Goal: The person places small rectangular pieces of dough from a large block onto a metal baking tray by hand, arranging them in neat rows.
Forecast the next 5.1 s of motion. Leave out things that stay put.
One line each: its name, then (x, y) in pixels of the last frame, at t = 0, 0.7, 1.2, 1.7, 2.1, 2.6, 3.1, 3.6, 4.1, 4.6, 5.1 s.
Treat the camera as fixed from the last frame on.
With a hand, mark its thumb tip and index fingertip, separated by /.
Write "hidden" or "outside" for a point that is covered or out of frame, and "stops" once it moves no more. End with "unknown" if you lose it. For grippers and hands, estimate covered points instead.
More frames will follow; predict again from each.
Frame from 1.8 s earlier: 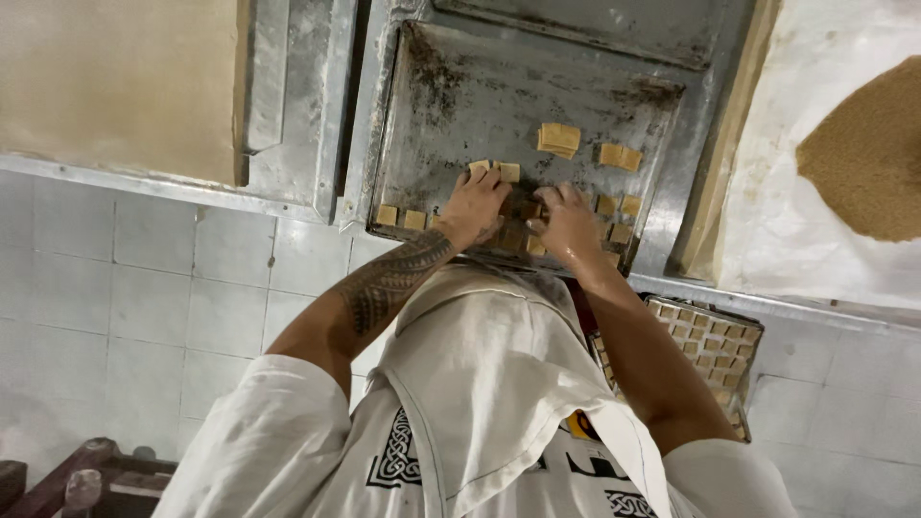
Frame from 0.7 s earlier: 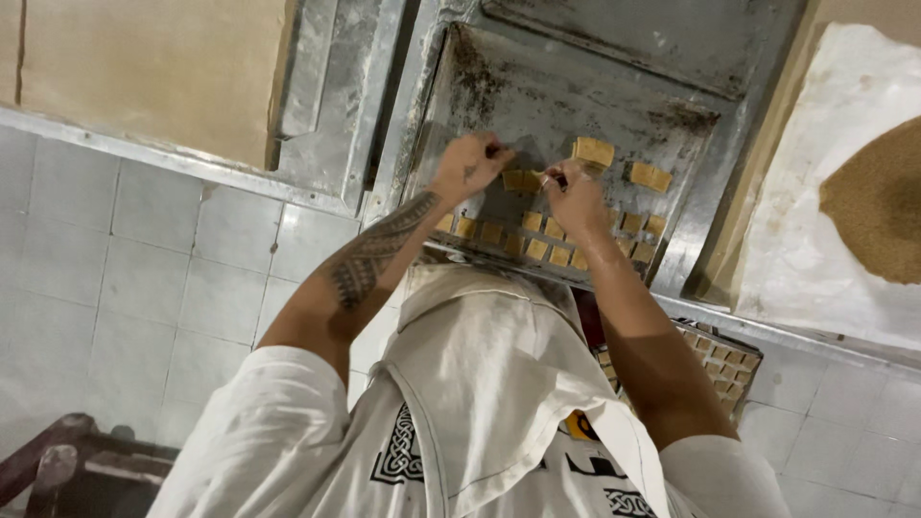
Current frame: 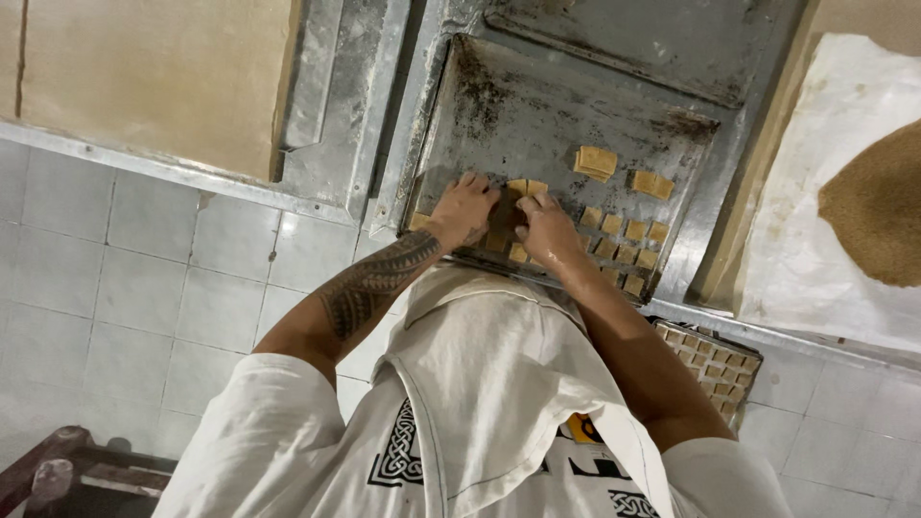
dough square: (517, 187) (485, 162) (476, 168) (464, 177) (449, 189) stops
dough square: (538, 189) (535, 185) (526, 186) (511, 188) (491, 192) stops
dough square: hidden hidden hidden hidden hidden (579, 128) (556, 186) (568, 193) (582, 202) stops
dough square: hidden hidden hidden hidden hidden (610, 141) (578, 200) (582, 204) stops
left hand: (481, 223)/(493, 198) (478, 168)/(476, 165) (419, 205)/(439, 175) (477, 200)/(476, 164) (538, 154)/(556, 131) (544, 136)/(539, 135) (512, 196)/(517, 185) (520, 213)/(535, 192) (543, 166)/(554, 151) (471, 189)/(472, 183) (481, 200)/(497, 177)
right hand: (516, 231)/(520, 203) (532, 190)/(539, 178) (463, 211)/(461, 176) (528, 181)/(539, 158) (575, 170)/(581, 141) (576, 145)/(580, 137) (547, 206)/(551, 192) (556, 226)/(569, 196) (584, 172)/(589, 156) (511, 204)/(517, 192) (520, 212)/(525, 178)

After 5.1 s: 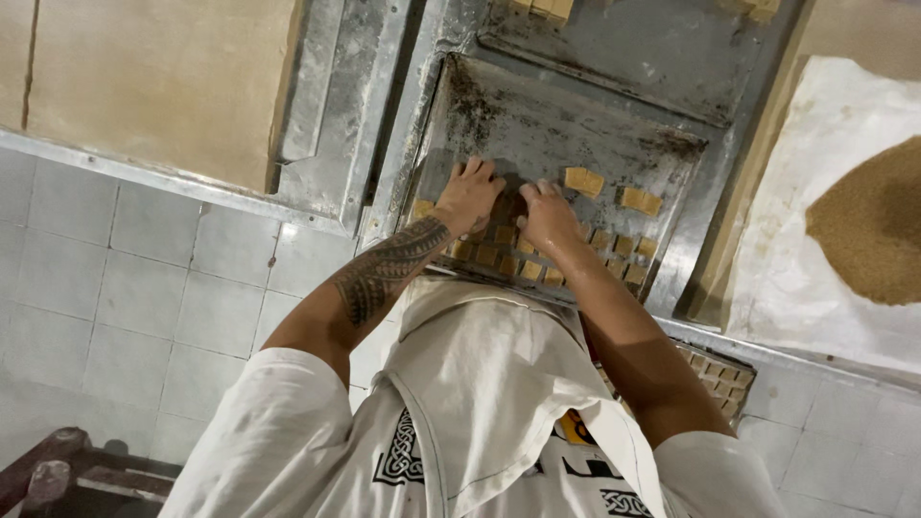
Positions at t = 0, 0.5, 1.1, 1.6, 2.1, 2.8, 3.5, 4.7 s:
dough square: hidden hidden (547, 161) (502, 168) hidden hidden (434, 171) (434, 171)
dough square: hidden hidden (576, 165) (577, 184) (502, 195) (482, 189) (461, 182) (461, 182)
dough square: hidden hidden hidden hidden hidden hidden (600, 176) (624, 217)
left hand: (481, 209)/(496, 187) (533, 185)/(551, 160) (516, 162)/(525, 152) (483, 167)/(465, 166) (461, 195)/(470, 173) (486, 184)/(490, 158) (530, 180)/(541, 147) (581, 209)/(579, 203)
right hand: (519, 221)/(524, 188) (586, 189)/(593, 175) (559, 172)/(557, 156) (560, 189)/(559, 186) (498, 207)/(503, 184) (653, 207)/(655, 200) (596, 190)/(606, 161) (620, 222)/(627, 207)

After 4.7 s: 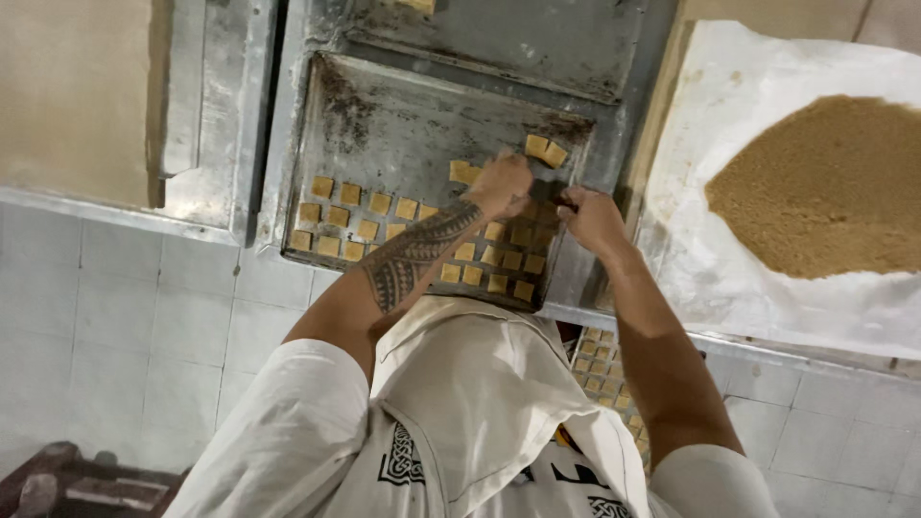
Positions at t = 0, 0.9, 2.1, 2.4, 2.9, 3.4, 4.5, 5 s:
dough square: hidden (517, 206) (533, 204) stops
dough square: (563, 201) (545, 214) (562, 210) stops
dough square: (459, 171) (459, 171) (468, 168) (466, 175) hidden hidden (506, 185) (506, 185)
dough square: hidden (466, 175) (487, 172) (521, 181) (530, 199) hidden (534, 183) (534, 183)
dough square: (535, 145) (535, 145) (535, 145) (535, 145) (535, 145) (535, 145) (519, 121) (493, 156)
dough square: (554, 155) (554, 155) (554, 155) (554, 155) (554, 155) (554, 155) (568, 139) (527, 166)
left hand: (518, 199)/(517, 193) (505, 244)/(516, 215) (462, 174)/(469, 157) (467, 178)/(469, 165) (476, 202)/(499, 178) (484, 208)/(497, 187) (511, 135)/(505, 131) (448, 190)/(459, 171)
right hand: (557, 207)/(565, 191) (536, 251)/(546, 225) (498, 186)/(498, 161) (533, 189)/(540, 175) (528, 215)/(538, 185) (521, 218)/(529, 189) (563, 151)/(569, 145) (488, 196)/(491, 179)

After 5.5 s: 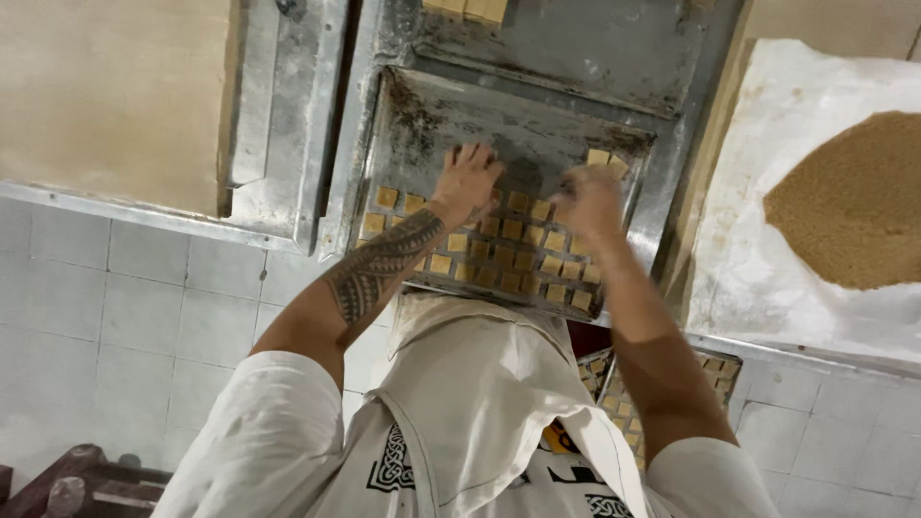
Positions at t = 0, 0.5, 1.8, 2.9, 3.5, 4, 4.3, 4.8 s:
dough square: hidden hidden (621, 165) (583, 173) (426, 157) (415, 154) (408, 152) (395, 149)
dough square: hidden hidden (641, 171) (606, 184) (452, 191) (455, 176) (443, 167) (422, 151)
left hand: (491, 199)/(498, 171) (551, 160)/(561, 149) (458, 201)/(473, 166) (572, 177)/(573, 153) (436, 197)/(444, 146) (427, 194)/(447, 168) (420, 177)/(416, 157) (365, 228)/(362, 217)
right hand: (554, 202)/(568, 178) (582, 182)/(585, 163) (497, 204)/(502, 175) (606, 187)/(616, 177) (460, 199)/(466, 185) (468, 191)/(478, 164) (558, 75)/(570, 70) outside

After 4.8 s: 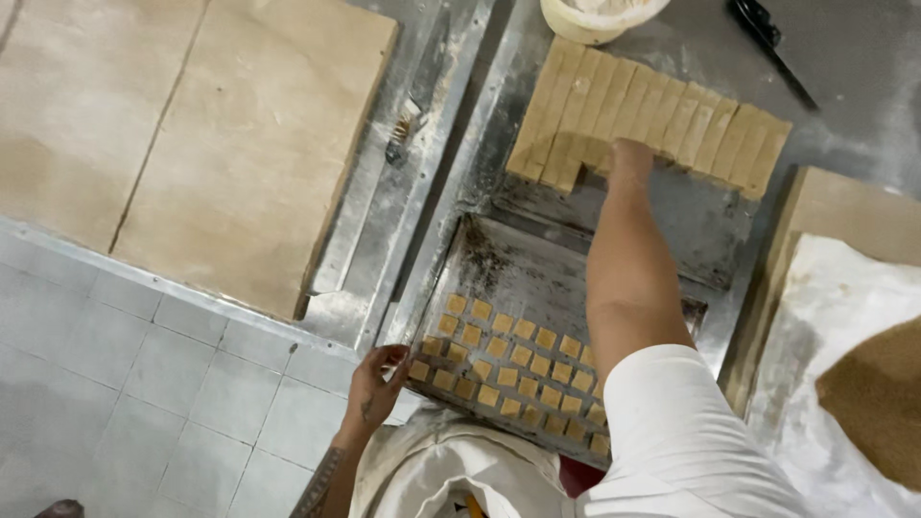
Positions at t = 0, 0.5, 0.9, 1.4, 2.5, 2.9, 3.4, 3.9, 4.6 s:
stack of dough squares: (610, 163) (604, 168) (627, 187) (622, 321) hidden hidden (635, 346) stops
stack of dough squares: hidden hidden (587, 166) (587, 166) (564, 156) (577, 150) (509, 297) (550, 321) (557, 322)
left hand: (405, 361)/(403, 348) (400, 364)/(397, 353) (405, 364)/(407, 352) (424, 372)/(424, 359) (396, 374)/(394, 363) (403, 365)/(401, 353) (442, 333)/(441, 317) (513, 330)/(532, 307) (470, 313)/(474, 305)
right hand: (613, 138)/(616, 141) (616, 152)/(619, 152) (628, 178)/(633, 179) (622, 321)/(620, 298) (571, 138)/(574, 151) (582, 146)/(589, 152) (505, 292)/(504, 276) (558, 332)/(563, 311) (506, 326)/(509, 316)

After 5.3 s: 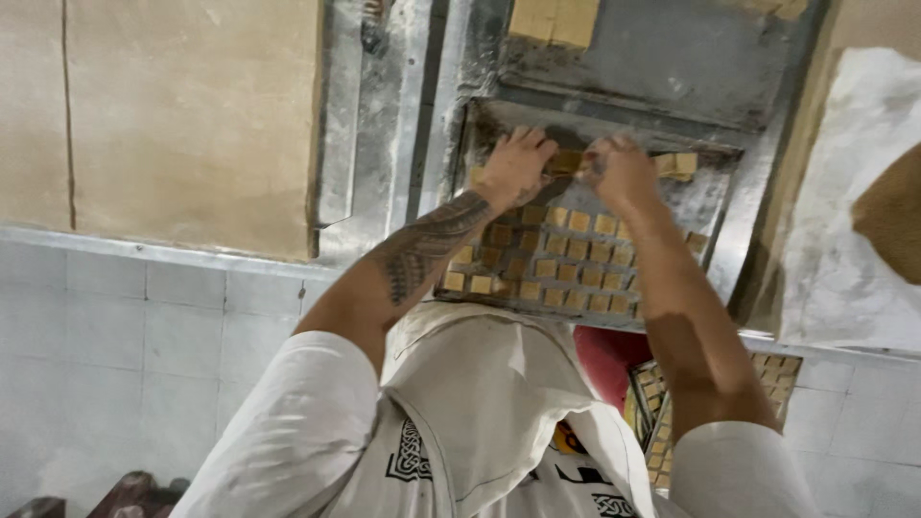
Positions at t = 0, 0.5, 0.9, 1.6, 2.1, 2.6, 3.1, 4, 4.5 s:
stack of dough squares: (566, 163) (552, 162) (551, 167) (551, 167) (551, 167) (551, 167) (558, 171) (570, 177) (582, 177)
dough square: hidden (550, 157) (548, 145) (458, 127) (461, 132) (463, 136) stops
dough square: hidden (572, 162) (584, 154) (483, 131) (484, 137) (485, 142) stops
dough square: hidden hidden hidden hidden (537, 162) (531, 151) (463, 133) (463, 111) (463, 111)
dough square: hidden hidden hidden hidden (559, 162) (575, 147) (491, 131) (488, 115) (488, 115)
left hand: (547, 176)/(551, 149) (527, 166)/(534, 156) (536, 146)/(528, 148) (452, 145)/(458, 119) (509, 178)/(511, 146) (533, 158)/(526, 158) (448, 125)/(446, 116) (546, 183)/(560, 159) (559, 183)/(567, 172)
right hand: (582, 176)/(594, 154) (567, 171)/(570, 153) (578, 159)/(581, 150) (489, 152)/(492, 123) (556, 162)/(564, 146) (580, 154)/(584, 149) (497, 128)/(502, 114) (576, 195)/(581, 158) (596, 190)/(599, 171)

